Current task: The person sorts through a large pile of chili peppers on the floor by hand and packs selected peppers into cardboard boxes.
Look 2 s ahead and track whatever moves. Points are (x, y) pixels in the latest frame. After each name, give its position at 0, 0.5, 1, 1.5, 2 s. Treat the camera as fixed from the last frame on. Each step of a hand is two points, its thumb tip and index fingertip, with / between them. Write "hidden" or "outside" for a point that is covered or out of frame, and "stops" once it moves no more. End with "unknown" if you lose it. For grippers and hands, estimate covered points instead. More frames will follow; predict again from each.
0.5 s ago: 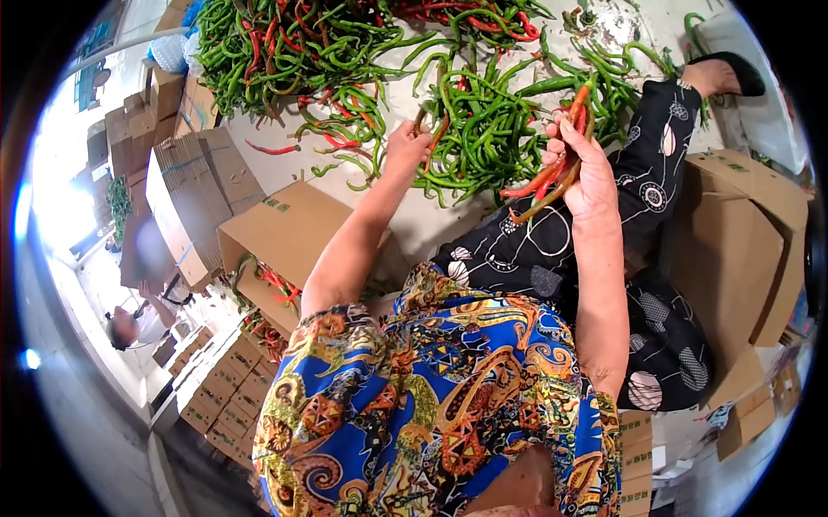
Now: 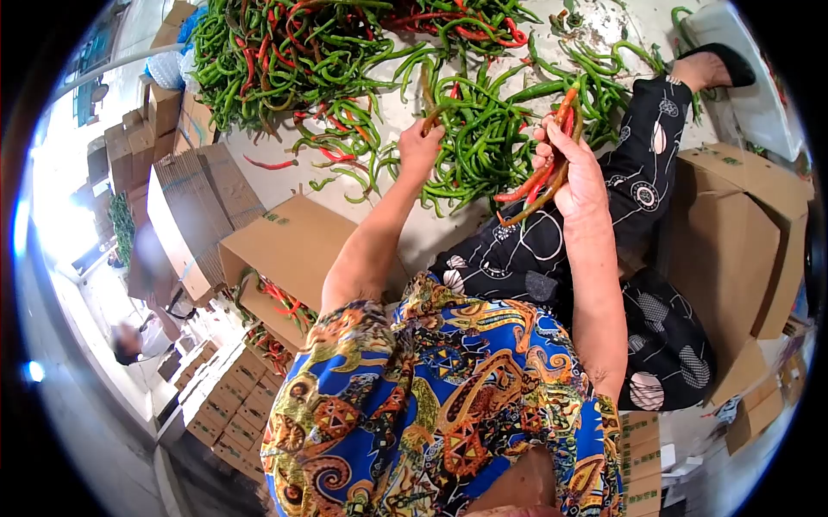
bunch of red and orange chili peppers: (551, 165) (546, 168) (621, 191) (570, 172) (638, 232)
long orange-green chili pepper: (428, 101) (505, 122) (547, 111) (548, 92) (674, 169)
left hand: (441, 128)/(437, 130) (449, 124)/(450, 124) (516, 128)/(506, 126) (541, 160)/(539, 155) (547, 69)/(528, 74)
right hand: (555, 125)/(548, 120) (554, 129)/(549, 124) (633, 157)/(632, 155) (567, 142)/(567, 134) (652, 208)/(644, 180)

